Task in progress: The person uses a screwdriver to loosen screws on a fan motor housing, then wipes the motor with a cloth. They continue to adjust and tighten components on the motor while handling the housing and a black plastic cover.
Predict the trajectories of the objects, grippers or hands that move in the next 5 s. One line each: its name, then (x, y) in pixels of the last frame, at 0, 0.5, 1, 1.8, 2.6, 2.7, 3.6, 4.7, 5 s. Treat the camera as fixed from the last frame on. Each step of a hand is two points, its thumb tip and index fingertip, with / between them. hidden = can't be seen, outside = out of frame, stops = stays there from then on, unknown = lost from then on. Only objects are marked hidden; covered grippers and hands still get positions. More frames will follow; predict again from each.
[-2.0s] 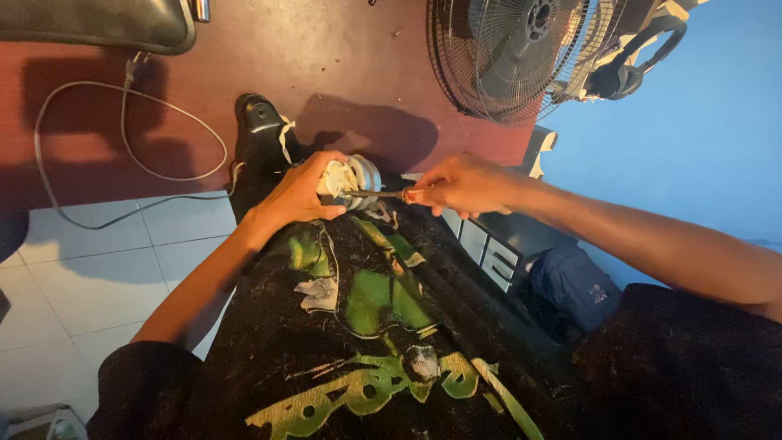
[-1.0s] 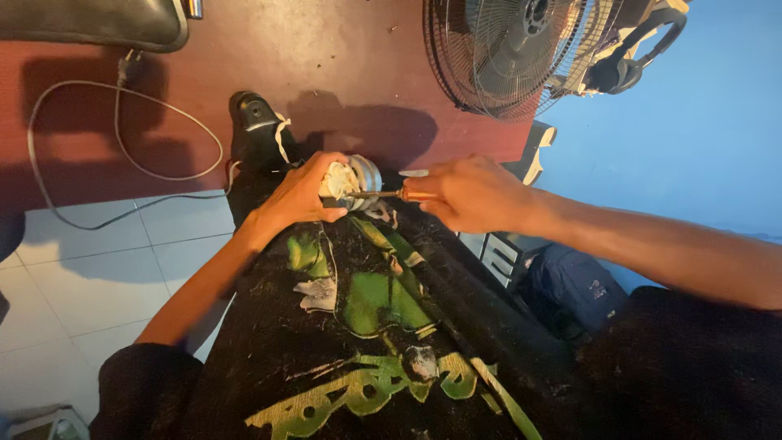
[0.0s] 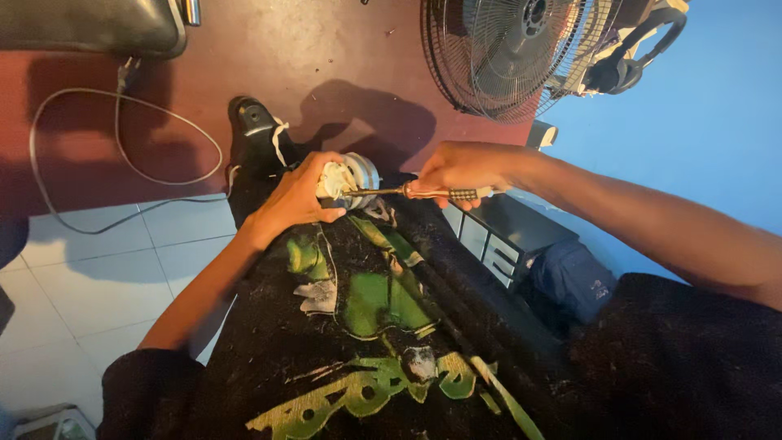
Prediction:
screwdriver: (412, 191) (414, 198) (409, 107) hidden (413, 144) stops
silver fan motor: (348, 181) (354, 183) (335, 146) (342, 114) (360, 111) (361, 110) (364, 89) (335, 63) (330, 46)
black fan neck piece with cord: (254, 137) (254, 137) (254, 137) (254, 137) (254, 137) (265, 140) (215, 133) (224, 130) (224, 130)
left hand: (342, 213)/(340, 159) (345, 215)/(345, 161) (327, 155)/(316, 118) (330, 101)/(332, 87) (249, 148)/(199, 150) (257, 152)/(211, 158) (206, 146)/(193, 134) (301, 129)/(300, 118) (282, 58)/(292, 82)
right hand: (414, 192)/(429, 206) (418, 200)/(424, 206) (425, 125)/(428, 115) (355, 143)/(345, 86) (375, 118)/(366, 100) (377, 117)/(369, 98) (377, 100)/(375, 75) (348, 89)/(349, 28) (339, 64)/(341, 7)

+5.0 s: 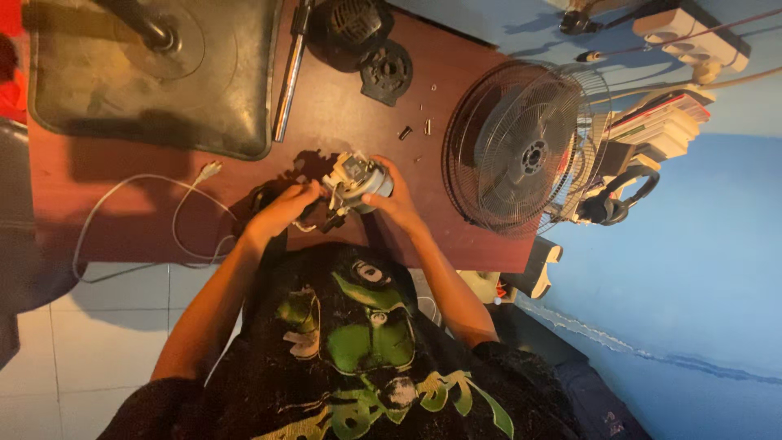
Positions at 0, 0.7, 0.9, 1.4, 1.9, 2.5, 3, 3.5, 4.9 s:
silver fan motor: (359, 182) (341, 198) (348, 201) (341, 212) (334, 222) (353, 228) (369, 246) (370, 257) hidden
black plastic motor housing: (349, 29) (349, 29) (364, 29) (362, 49) (461, 181) (435, 170) (366, 206) (349, 220) (354, 234)
black fan neck piece with cord: (264, 202) (264, 202) (264, 202) (264, 202) (264, 202) (264, 202) (264, 202) (264, 202) (266, 247)
left hand: (322, 187)/(326, 202) (310, 181)/(318, 189) (310, 186)/(313, 202) (308, 207)/(317, 216) (304, 220)/(309, 232) (315, 221)/(309, 233) (329, 227)/(312, 248) (315, 241)/(309, 257) (302, 226)/(322, 231)
right hand: (365, 198)/(371, 158) (388, 20)/(413, 10) (352, 19)/outside (344, 60)/(372, 29) (487, 172)/(478, 141) (485, 184)/(459, 157) (380, 223)/(376, 154) (351, 226)/(346, 176) (352, 219)/(340, 192)

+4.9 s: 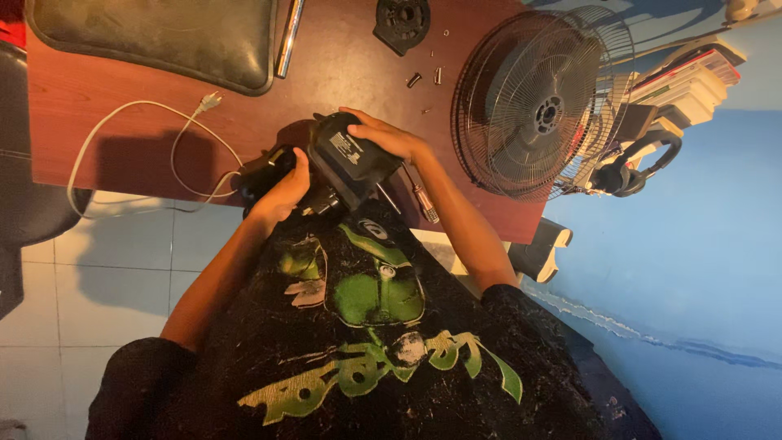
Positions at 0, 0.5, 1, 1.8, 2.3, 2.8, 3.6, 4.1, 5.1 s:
silver fan motor: hidden (366, 156) (357, 155) (363, 177) (368, 168) (369, 169) (366, 168) (364, 165) (378, 168)
black plastic motor housing: (352, 156) (351, 150) (341, 152) (354, 177) (365, 171) (367, 171) (366, 170) (363, 165) (372, 168)
left hand: (299, 148)/(321, 161) (311, 151)/(331, 184) (310, 155)/(321, 190) (324, 164)/(324, 202) (333, 153)/(335, 172) (331, 190)/(327, 177) (328, 189)/(326, 179) (328, 190)/(327, 183) (345, 189)/(334, 178)
right hand: (350, 130)/(339, 108) (345, 113)/(346, 117) (349, 115)/(338, 114) (380, 194)/(375, 179) (386, 183)/(381, 173) (388, 181)/(382, 172) (388, 183)/(384, 162) (420, 143)/(420, 132) (394, 48)/outside

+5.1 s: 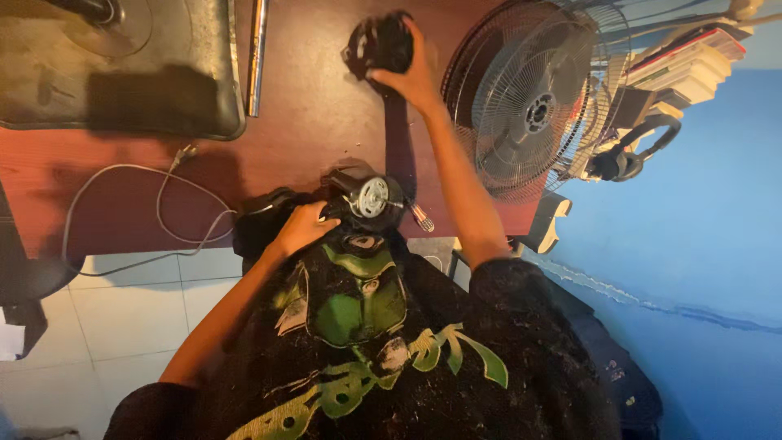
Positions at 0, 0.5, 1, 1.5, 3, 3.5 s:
silver fan motor: (370, 197) (362, 193) (351, 201) hidden hidden hidden
black plastic motor housing: (364, 198) (353, 196) (349, 202) (361, 198) (352, 193) (353, 191)
round black cover plate: (379, 49) (386, 197) (384, 197) (381, 193) stops
left hand: (339, 223)/(328, 211) (340, 220)/(327, 180) (351, 229)/(331, 178) (357, 227)/(352, 177) (328, 215)/(328, 184) (323, 215)/(325, 193)
right hand: (373, 78)/(407, 19) (380, 216)/(403, 182) (364, 212)/(399, 179) (411, 182)/(404, 173) (401, 177)/(393, 172) (407, 177)/(394, 173)

